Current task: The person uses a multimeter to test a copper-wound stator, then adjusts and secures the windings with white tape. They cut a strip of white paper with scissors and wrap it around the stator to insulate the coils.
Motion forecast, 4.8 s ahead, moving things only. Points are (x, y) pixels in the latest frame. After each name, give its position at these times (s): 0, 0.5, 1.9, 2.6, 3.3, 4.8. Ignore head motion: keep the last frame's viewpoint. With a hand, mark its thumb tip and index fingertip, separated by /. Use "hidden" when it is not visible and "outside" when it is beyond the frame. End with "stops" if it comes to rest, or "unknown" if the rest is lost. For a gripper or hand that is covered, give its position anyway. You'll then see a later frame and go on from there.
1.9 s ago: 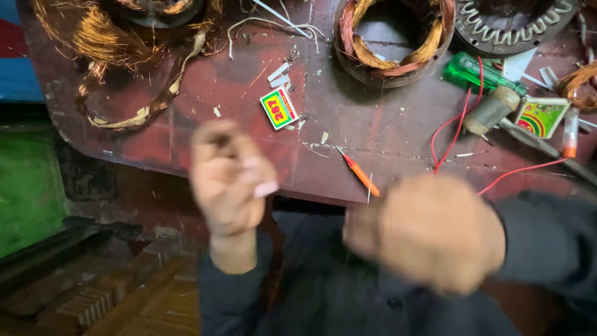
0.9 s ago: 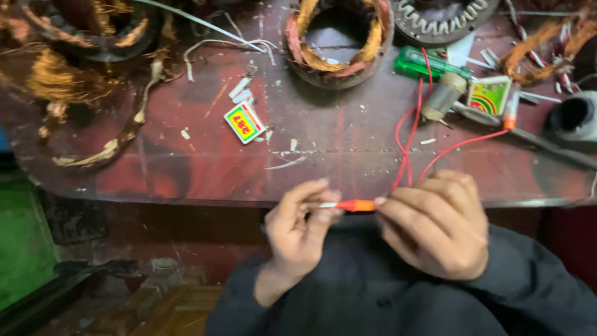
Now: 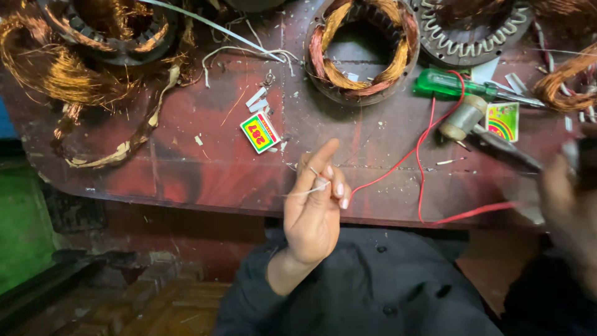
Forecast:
orange test probe with red lead: (338, 194) (337, 165) (329, 157) (330, 168) (316, 177) (307, 187)
white test probe with indicator lamp: (571, 154) (534, 70) hidden hidden hidden (498, 156)
left hand: (322, 179)/(332, 143) (346, 180)/(304, 130) (335, 171)/(318, 133) (340, 181)/(324, 150) (338, 193)/(320, 167) (322, 193)/(306, 172)
right hand: (549, 152)/(562, 139) (545, 69)/(529, 67) (538, 62)/(501, 104) (549, 82)/(512, 125) (547, 84)/(528, 127) (531, 156)/(523, 165)

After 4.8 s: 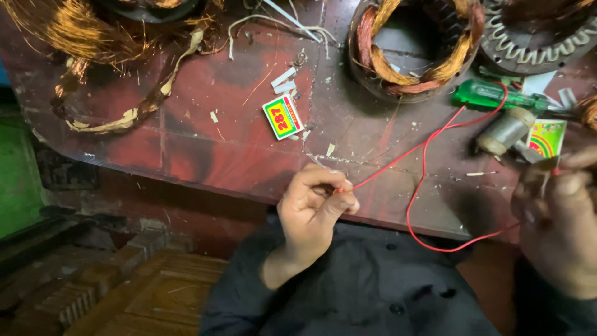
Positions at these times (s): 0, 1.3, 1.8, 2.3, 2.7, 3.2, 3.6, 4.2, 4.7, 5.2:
copper-wound stator: (415, 39) (415, 39) (415, 39) (415, 39) (415, 39) (415, 39) (415, 39) (415, 39) (415, 39) (423, 61)
orange test probe with red lead: (341, 189) (380, 199) (374, 202) (390, 251) (395, 246) (390, 240) (396, 247) (382, 232) (379, 225) (369, 234)
white test probe with indicator lamp: (550, 182) hidden hidden (481, 90) (482, 89) (487, 89) (494, 98) (495, 84) outside (497, 21)
left hand: (349, 194)/(334, 169) (403, 195)/(386, 168) (394, 198)/(372, 171) (385, 246)/(350, 190) (383, 232)/(343, 174) (382, 227)/(374, 198) (380, 236)/(375, 210) (374, 222)/(375, 212) (376, 216)/(373, 208) (363, 221)/(364, 211)
right hand: (574, 181)/(561, 189) (465, 102)/(461, 88) (481, 103)/(478, 93) (478, 99)/(480, 91) (483, 100)/(485, 91) (481, 104)/(492, 95) (481, 106)/(490, 92) (502, 109)/(509, 93) outside (497, 20)/(504, 13)

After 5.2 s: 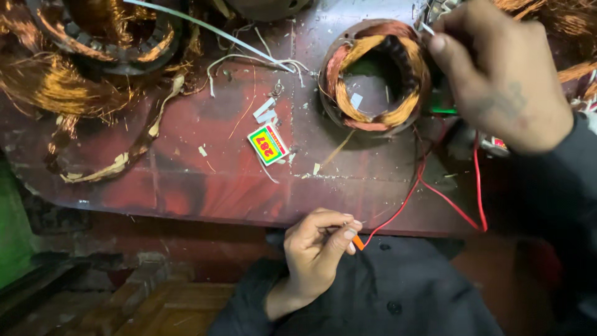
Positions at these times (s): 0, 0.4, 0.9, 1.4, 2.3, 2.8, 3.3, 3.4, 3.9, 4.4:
copper-wound stator: (376, 78) (368, 112) stops
orange test probe with red lead: (355, 240) (333, 245) (315, 241) (313, 240) (317, 245) (321, 243) (322, 245) (321, 245) (321, 247) (324, 249)
white test probe with indicator lamp: (436, 36) (449, 138) (438, 109) (439, 110) (421, 89) (478, 64) (454, 62) (459, 59) (427, 122) (458, 118)
left hand: (349, 228)/(348, 218) (322, 237)/(321, 226) (294, 229)/(292, 219) (291, 228)/(289, 220) (294, 232)/(292, 223) (299, 230)/(297, 221) (301, 232)/(299, 222) (301, 232)/(299, 223) (299, 235)/(297, 225) (303, 236)/(301, 226)
right hand: (434, 36)/(441, 29) (447, 142)/(446, 130) (439, 121)/(451, 103) (438, 113)/(448, 100) (428, 97)/(426, 80) (437, 75)/(432, 74) (462, 61)/(445, 49) (468, 59)/(452, 52) (436, 121)/(433, 111) (423, 133)/(421, 131)

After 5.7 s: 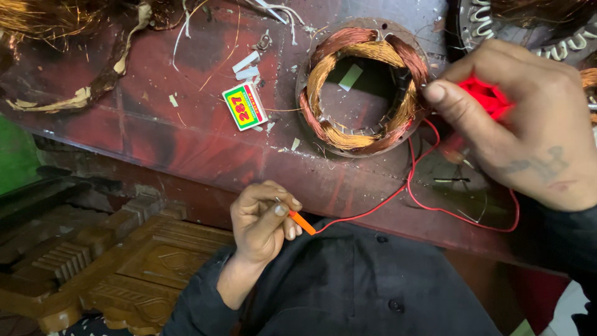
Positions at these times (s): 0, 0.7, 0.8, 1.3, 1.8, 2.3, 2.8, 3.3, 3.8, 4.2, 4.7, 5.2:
copper-wound stator: (364, 89) (364, 89) (364, 89) (364, 89) (364, 89) (375, 83) (384, 76) (386, 68) stops
orange test probe with red lead: (300, 221) (302, 223) (302, 222) (312, 219) (306, 236) (280, 227) (263, 209) (273, 186) (288, 181) (298, 178) (295, 172) (292, 183)
white test probe with indicator lamp: (480, 95) (523, 67) (522, 67) (453, 166) (404, 235) (377, 177) (428, 161) (556, 228) (529, 222) (441, 218) (433, 218) (445, 228)
left hand: (281, 205)/(280, 195) (284, 207)/(285, 197) (284, 207)/(284, 197) (310, 201)/(309, 190) (315, 214)/(302, 163) (280, 204)/(258, 160) (271, 192)/(268, 181) (315, 178)/(313, 166) (321, 165)/(325, 149) (313, 167)/(320, 142) (300, 155)/(318, 142) (304, 166)/(320, 150)
right hand: (432, 91)/(445, 92) (474, 48)/(463, 79) (474, 51)/(463, 82) (529, 145)/(528, 133) (399, 227)/(414, 211) (374, 153)/(373, 97) (420, 155)/(399, 110) (489, 199)/(519, 178) (523, 231)/(540, 222) (438, 214)/(447, 212) (430, 211)/(437, 218) (435, 205)/(444, 212)

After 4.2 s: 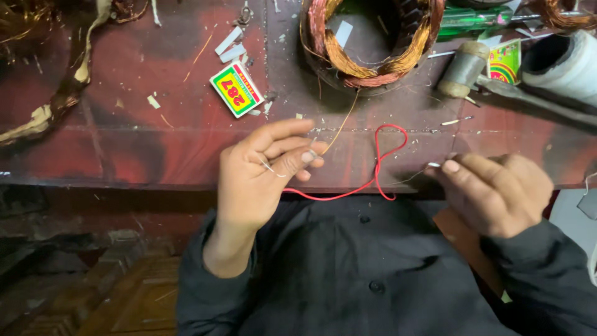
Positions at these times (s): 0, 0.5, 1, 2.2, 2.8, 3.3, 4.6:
copper-wound stator: (371, 28) (371, 28) (371, 28) (371, 28) (371, 28) (371, 28) (342, 96)
orange test probe with red lead: (297, 163) (294, 158) (293, 169) hidden outside outside outside
white test probe with indicator lamp: (444, 168) (436, 171) (447, 178) (432, 258) (510, 123) outside hidden
left hand: (307, 151)/(307, 125) (292, 141)/(306, 126) (298, 151)/(310, 133) (422, 297)/(431, 284) (375, 169)/(364, 123) (355, 106)/(287, 35) (326, 150)/(265, 66)
right hand: (437, 167)/(448, 160) (429, 168)/(439, 170) (430, 161)/(443, 163) (415, 269)/(395, 218) (529, 44)/(555, 1) (508, 71)/(518, 17) (405, 143)/(389, 128)

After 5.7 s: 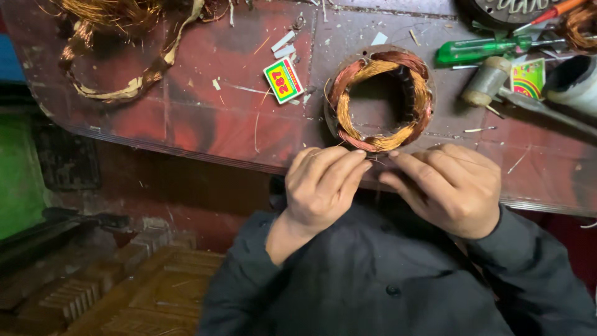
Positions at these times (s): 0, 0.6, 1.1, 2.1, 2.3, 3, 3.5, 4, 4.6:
copper-wound stator: (379, 100) (380, 102) (380, 102) (379, 101) (379, 103) (379, 103) (377, 110) stops
left hand: (367, 160)/(360, 151) (348, 149)/(346, 148) (341, 165)/(362, 165) (336, 159)/(358, 147) (336, 156)/(355, 148) (307, 132)/(305, 117) (326, 87)/(328, 59) (216, 149)/(186, 132) (366, 55)/(370, 26)
right hand: (390, 172)/(397, 153) (390, 164)/(396, 152) (393, 185)/(404, 168) (387, 203)/(397, 190) (372, 209)/(374, 199) (456, 67)/(444, 33) (422, 63)/(433, 44) (438, 73)/(426, 56) (415, 80)/(418, 59)

